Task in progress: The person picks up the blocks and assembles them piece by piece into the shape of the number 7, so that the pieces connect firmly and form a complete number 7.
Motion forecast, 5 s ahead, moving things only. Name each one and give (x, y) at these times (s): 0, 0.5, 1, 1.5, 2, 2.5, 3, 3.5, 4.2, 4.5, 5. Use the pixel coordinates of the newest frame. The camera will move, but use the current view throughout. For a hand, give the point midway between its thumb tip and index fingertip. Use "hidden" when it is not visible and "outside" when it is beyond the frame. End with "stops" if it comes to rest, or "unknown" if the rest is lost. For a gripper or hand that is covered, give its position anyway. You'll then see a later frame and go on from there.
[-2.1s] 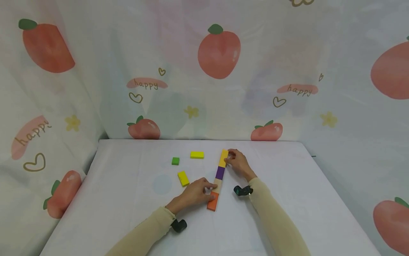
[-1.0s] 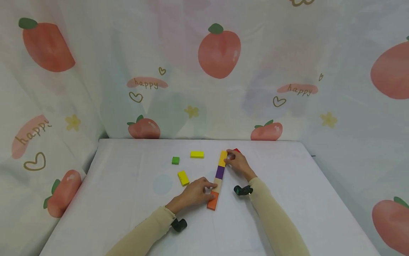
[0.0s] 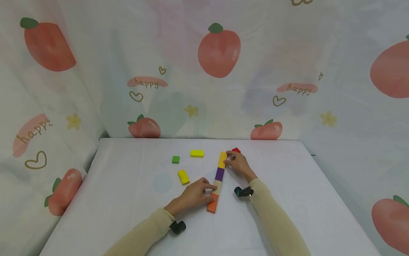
right hand: (232, 157) (233, 160) (233, 159) (236, 155) (244, 149) (246, 149) (244, 150) (244, 151) (242, 151) (241, 151) (237, 150)

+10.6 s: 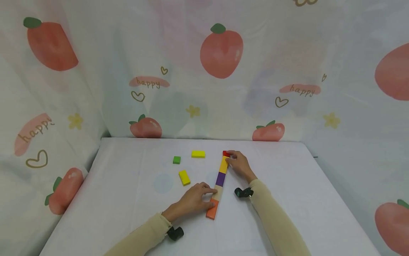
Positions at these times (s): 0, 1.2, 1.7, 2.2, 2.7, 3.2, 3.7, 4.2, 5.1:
left hand: (223, 198) (205, 171) (199, 161) (200, 153) stops

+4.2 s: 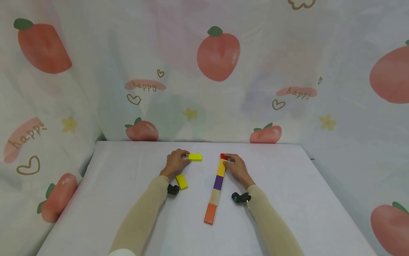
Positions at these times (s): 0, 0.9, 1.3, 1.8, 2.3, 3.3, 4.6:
bright yellow rectangular block: (195, 157) (195, 156) (198, 156) (202, 156) (207, 156) (214, 155) (214, 156)
left hand: (197, 157) (197, 155) (201, 155) (206, 156) (210, 156) (214, 155) (216, 155)

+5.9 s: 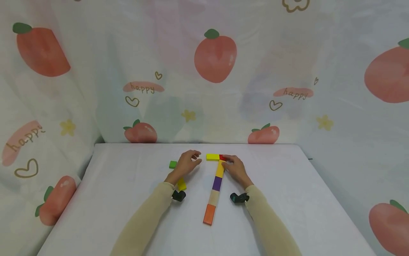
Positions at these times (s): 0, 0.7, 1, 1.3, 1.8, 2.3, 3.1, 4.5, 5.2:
bright yellow rectangular block: (181, 184) (181, 184) (181, 184) (181, 184) (181, 184) (181, 184) (181, 189) (182, 179) (188, 170)
left hand: (209, 157) (203, 161) (199, 164) (194, 169) (190, 178) (187, 182) (186, 187) (187, 179) (193, 169)

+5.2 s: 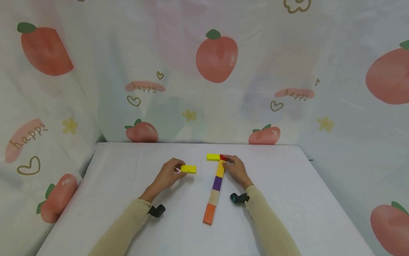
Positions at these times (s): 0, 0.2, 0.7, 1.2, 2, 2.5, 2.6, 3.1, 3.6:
bright yellow rectangular block: (189, 169) (190, 167) (192, 162) (195, 158) (196, 155) (196, 154) (196, 154) (198, 155) (200, 156)
left hand: (193, 169) (195, 167) (197, 162) (200, 158) (201, 155) (201, 154) (202, 154) (203, 155) (205, 156)

